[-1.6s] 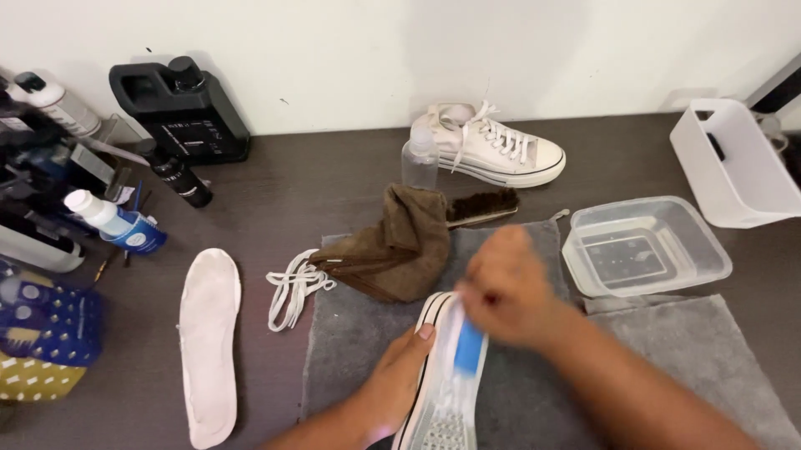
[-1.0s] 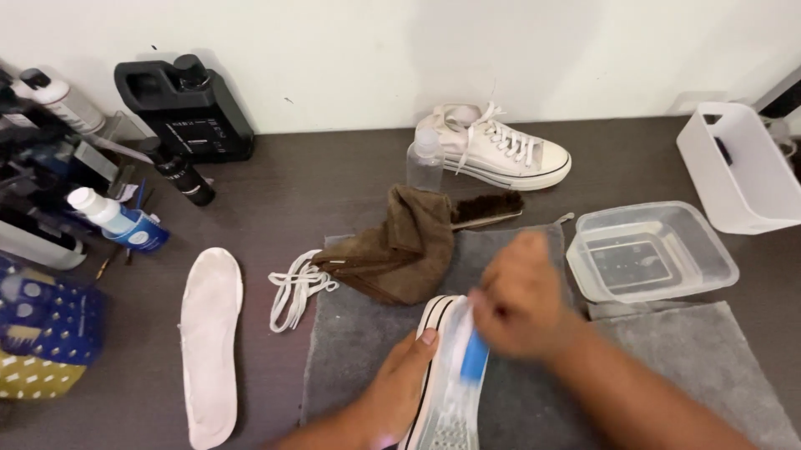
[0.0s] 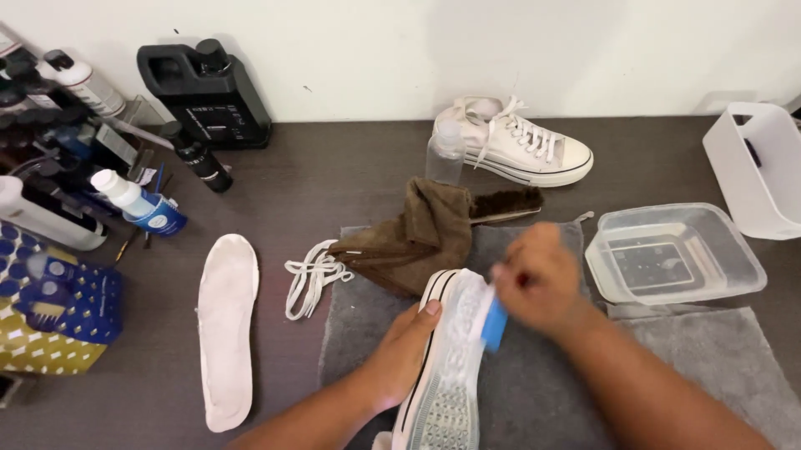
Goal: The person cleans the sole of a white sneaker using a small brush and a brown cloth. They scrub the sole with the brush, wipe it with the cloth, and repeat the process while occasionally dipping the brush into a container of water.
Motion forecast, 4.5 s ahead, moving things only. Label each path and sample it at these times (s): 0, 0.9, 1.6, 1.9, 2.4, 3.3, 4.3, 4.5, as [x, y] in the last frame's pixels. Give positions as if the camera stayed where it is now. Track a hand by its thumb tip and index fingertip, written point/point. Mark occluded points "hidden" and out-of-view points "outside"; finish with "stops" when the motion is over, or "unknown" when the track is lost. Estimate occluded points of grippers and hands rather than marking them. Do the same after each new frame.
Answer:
small blue and red brush: [494, 319] [492, 321] [497, 305] [488, 341] [501, 307] [474, 368] [504, 295] [473, 373]
right hand: [495, 266]/[513, 279] [495, 265]/[508, 280] [501, 252]/[523, 269] [483, 286]/[500, 293] [503, 253]/[526, 271] [470, 308]/[485, 315] [510, 245]/[532, 265] [463, 314]/[488, 323]

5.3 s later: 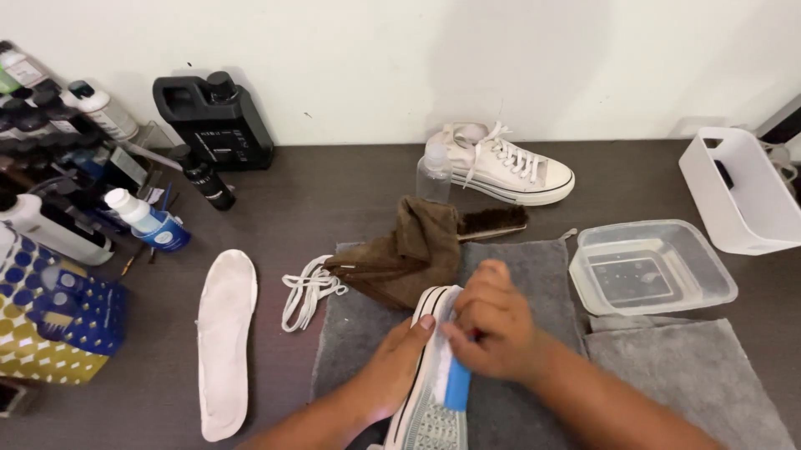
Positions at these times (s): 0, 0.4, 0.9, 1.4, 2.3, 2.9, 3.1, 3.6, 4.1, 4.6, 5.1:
small blue and red brush: [457, 380] [455, 376] [470, 323] [461, 339] [442, 391] [469, 324] [448, 385] [474, 310] [457, 326] [452, 374] [474, 325]
left hand: [430, 318]/[452, 339] [430, 321]/[450, 338] [435, 318]/[462, 324] [436, 318]/[460, 330] [431, 321]/[445, 341] [432, 320]/[459, 330] [429, 320]/[449, 336] [435, 323]/[461, 334] [433, 321]/[460, 333] [426, 322]/[446, 338] [421, 318]/[450, 326]
right hand: [443, 327]/[466, 332] [442, 323]/[466, 326] [472, 275]/[491, 290] [461, 286]/[480, 302] [437, 341]/[462, 347] [468, 281]/[487, 301] [442, 327]/[463, 342] [480, 257]/[497, 278] [461, 273]/[475, 293] [445, 320]/[469, 330] [479, 277]/[495, 292]

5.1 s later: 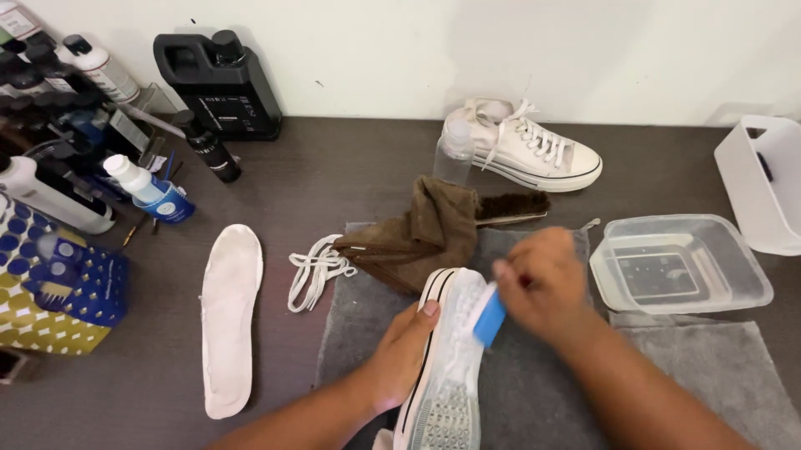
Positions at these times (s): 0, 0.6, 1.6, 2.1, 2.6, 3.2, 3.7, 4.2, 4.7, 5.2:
small blue and red brush: [491, 315] [468, 373] [489, 300] [463, 352] [473, 326] [477, 317] [473, 364] [498, 313] [487, 335] [474, 376]
right hand: [500, 265]/[515, 281] [460, 321]/[484, 328] [491, 248]/[510, 268] [451, 305]/[478, 309] [468, 277]/[494, 293] [483, 267]/[503, 288] [464, 309]/[493, 320] [506, 258]/[527, 283] [492, 282]/[509, 296] [465, 318]/[493, 329]

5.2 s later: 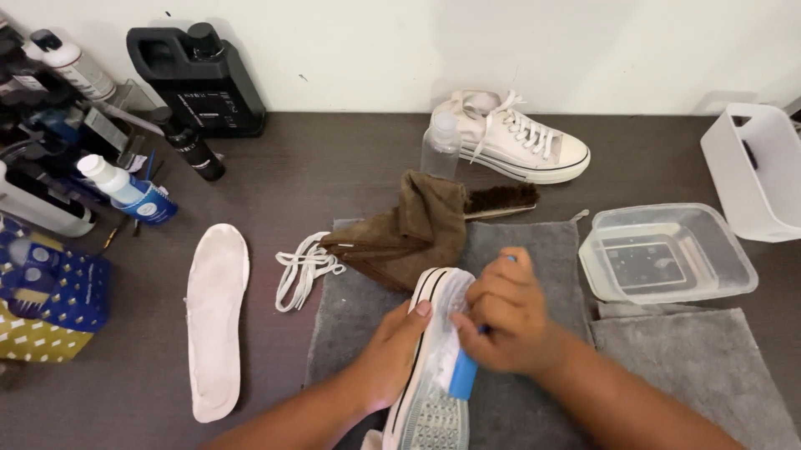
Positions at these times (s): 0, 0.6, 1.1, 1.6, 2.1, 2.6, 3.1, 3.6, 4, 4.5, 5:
white sneaker: [432, 369] [437, 369] [430, 370] [442, 370] [441, 369] [432, 371] [438, 368] [435, 364] [405, 334] [391, 323] [395, 323]
small blue and red brush: [463, 371] [474, 313] [446, 375] [470, 308] [478, 298] [465, 360] [484, 331] [493, 307] [484, 273] [465, 317] [461, 318]
left hand: [426, 305]/[448, 317] [431, 301]/[457, 308] [430, 301]/[445, 320] [435, 304]/[461, 315] [434, 305]/[464, 311] [428, 305]/[457, 304] [427, 302]/[456, 310] [422, 298]/[454, 300] [369, 258]/[417, 267] [343, 241]/[402, 252] [342, 242]/[403, 251]
right hand: [453, 313]/[481, 324] [478, 259]/[503, 281] [435, 317]/[466, 327] [466, 254]/[489, 274] [481, 244]/[495, 267] [448, 308]/[481, 316] [481, 276]/[504, 292] [513, 255]/[517, 271] [505, 231]/[505, 254] [462, 269]/[485, 285] [460, 232]/[488, 187]

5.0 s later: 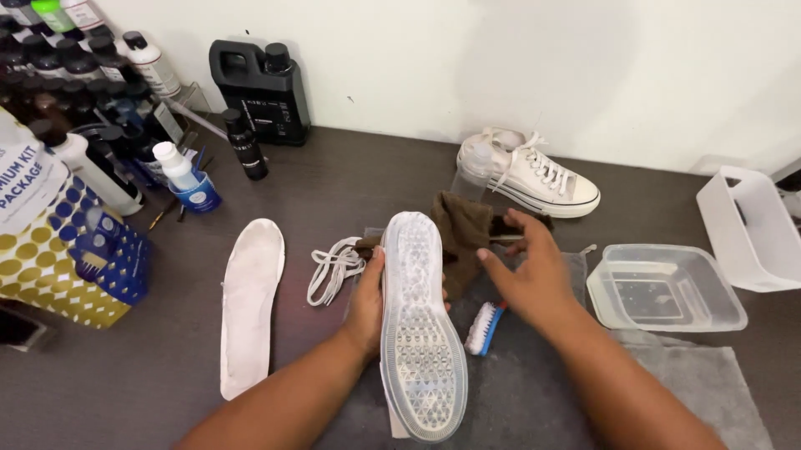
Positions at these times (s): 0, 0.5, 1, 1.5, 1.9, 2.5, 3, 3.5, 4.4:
white sneaker: [421, 328] [422, 325] [424, 340] [429, 342] [431, 353] [430, 368] [433, 350] [434, 369] [434, 340]
brown cloth: [461, 235] [443, 235] [463, 209] [400, 254] [395, 275] [421, 329] [434, 287] [418, 313] [441, 225]
left hand: [381, 247]/[433, 262] [387, 251]/[429, 254] [398, 266]/[437, 269] [409, 255]/[439, 255] [396, 254]/[443, 256] [397, 258]/[451, 283] [402, 256]/[447, 279] [405, 257]/[443, 284] [414, 260]/[439, 267]
right hand: [486, 251]/[514, 213] [431, 254]/[463, 230] [491, 209]/[488, 202] [438, 267]/[419, 236] [440, 332]/[418, 308] [462, 366]/[432, 333] [464, 295]/[471, 263] [448, 351]/[444, 250] [472, 250]/[486, 194]

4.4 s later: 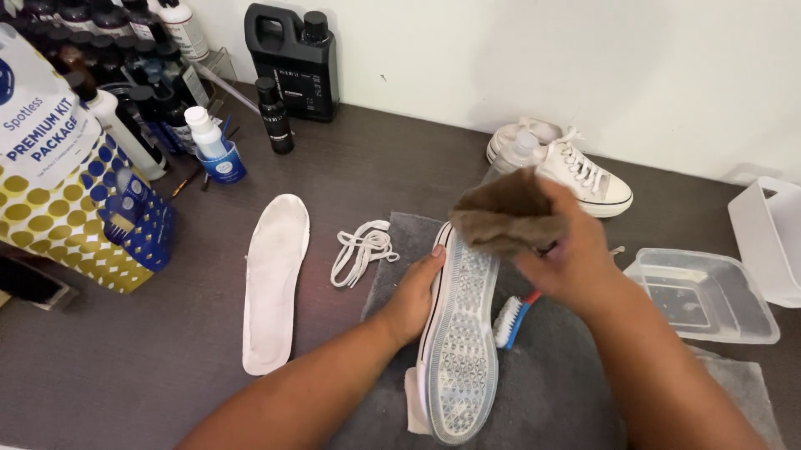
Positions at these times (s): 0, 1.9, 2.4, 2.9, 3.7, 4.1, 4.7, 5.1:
white sneaker: [461, 331] [460, 331] [451, 327] [460, 332] [457, 318] [460, 331] [458, 355] [459, 370]
brown cloth: [507, 215] [589, 243] [498, 345] [514, 227] [483, 395] [560, 242] [480, 316] [467, 317]
right hand: [511, 243]/[534, 187] [570, 252]/[551, 226] [509, 364]/[521, 319] [514, 256]/[527, 223] [533, 422]/[456, 370] [535, 265]/[541, 234] [512, 307]/[505, 291] [476, 344]/[484, 294]

